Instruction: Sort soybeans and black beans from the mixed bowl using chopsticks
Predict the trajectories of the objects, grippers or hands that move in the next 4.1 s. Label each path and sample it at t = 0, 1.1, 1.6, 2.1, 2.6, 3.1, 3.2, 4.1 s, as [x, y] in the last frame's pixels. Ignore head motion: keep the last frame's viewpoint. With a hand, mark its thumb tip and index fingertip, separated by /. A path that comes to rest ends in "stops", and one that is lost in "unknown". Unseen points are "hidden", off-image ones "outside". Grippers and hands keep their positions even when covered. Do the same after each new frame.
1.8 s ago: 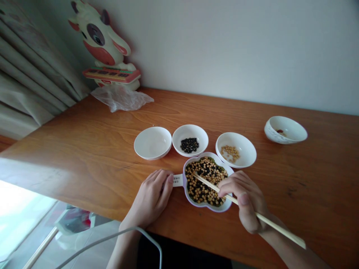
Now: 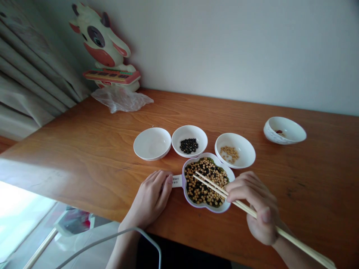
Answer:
pair of wooden chopsticks: [256, 214] [249, 206] [266, 202] [278, 199] [281, 208] [269, 204] [269, 199] [292, 196]
yellow soybean: hidden [191, 178] [219, 152] hidden hidden hidden hidden hidden
right hand: [264, 215]/[230, 206] [256, 195]/[226, 202] [282, 214]/[246, 189] [292, 204]/[256, 180] [305, 209]/[250, 190] [286, 200]/[241, 196] [288, 197]/[244, 193] [326, 193]/[265, 193]

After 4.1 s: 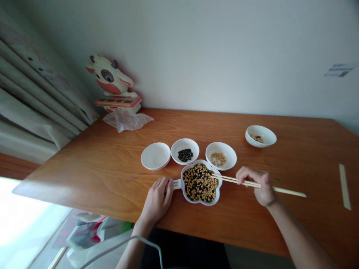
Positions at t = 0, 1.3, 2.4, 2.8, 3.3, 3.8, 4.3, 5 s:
pair of wooden chopsticks: [256, 185] [233, 184] [232, 186] [233, 187] [230, 186] [232, 188] [231, 187] [242, 194]
yellow soybean: hidden hidden hidden hidden hidden hidden [200, 166] [207, 159]
right hand: [270, 180]/[242, 187] [234, 185]/[220, 183] [230, 180]/[219, 183] [230, 180]/[218, 183] [229, 180]/[218, 184] [232, 184]/[218, 184] [232, 183]/[218, 184] [245, 197]/[227, 185]

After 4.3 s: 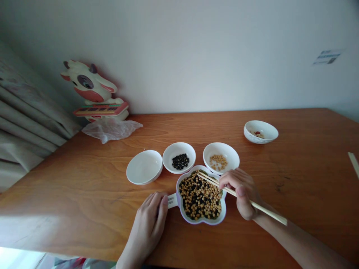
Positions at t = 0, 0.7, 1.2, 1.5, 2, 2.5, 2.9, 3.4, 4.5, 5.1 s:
pair of wooden chopsticks: [240, 197] [256, 205] [266, 192] [259, 212] [238, 213] [239, 204] [235, 204] [234, 204] [262, 198] [253, 211]
yellow soybean: [199, 173] [205, 164] hidden hidden hidden hidden hidden hidden hidden hidden
right hand: [241, 191]/[223, 192] [261, 210]/[234, 194] [275, 198]/[246, 179] [271, 214]/[235, 203] [240, 202]/[218, 210] [245, 191]/[222, 204] [239, 193]/[218, 205] [234, 191]/[217, 206] [266, 203]/[241, 182] [261, 206]/[231, 213]

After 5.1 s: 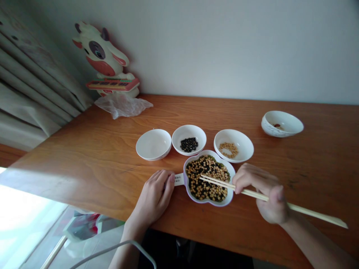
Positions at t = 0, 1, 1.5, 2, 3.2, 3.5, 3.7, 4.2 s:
pair of wooden chopsticks: [268, 199] [254, 188] [252, 187] [268, 197] [272, 196] [262, 197] [258, 197] [255, 194]
yellow soybean: hidden hidden [198, 175] [209, 161] hidden hidden hidden hidden
right hand: [280, 194]/[240, 198] [259, 174]/[232, 187] [259, 174]/[231, 188] [276, 197]/[240, 189] [273, 199]/[245, 181] [266, 202]/[238, 187] [261, 199]/[235, 188] [257, 191]/[232, 188]

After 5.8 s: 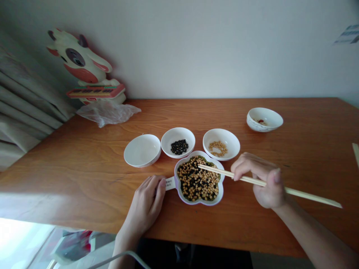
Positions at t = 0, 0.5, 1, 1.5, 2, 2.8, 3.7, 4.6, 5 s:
pair of wooden chopsticks: [265, 185] [230, 192] [228, 188] [227, 190] [230, 189] [260, 175] [233, 182] [224, 182] [231, 184]
right hand: [276, 177]/[238, 184] [232, 183]/[212, 191] [230, 178]/[211, 188] [227, 180]/[210, 189] [232, 178]/[213, 190] [269, 179]/[242, 164] [241, 174]/[216, 182] [228, 171]/[209, 185] [235, 174]/[213, 187]

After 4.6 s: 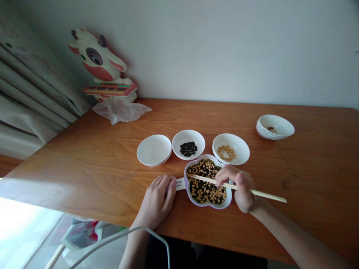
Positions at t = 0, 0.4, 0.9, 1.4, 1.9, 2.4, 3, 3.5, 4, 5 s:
pair of wooden chopsticks: [234, 187] [241, 190] [281, 183] [288, 180] [256, 182] [251, 178] [250, 179] [248, 179] [269, 187] [247, 190]
yellow soybean: hidden [192, 175] [221, 148] hidden hidden hidden hidden hidden hidden hidden
yellow soybean: hidden hidden hidden hidden hidden hidden hidden [202, 166] [220, 146] hidden
right hand: [239, 177]/[219, 189] [247, 181]/[222, 191] [298, 184]/[252, 173] [311, 183]/[260, 168] [264, 169]/[235, 180] [254, 164]/[232, 178] [254, 167]/[231, 178] [251, 169]/[229, 179] [272, 190]/[243, 175] [250, 181]/[226, 188]

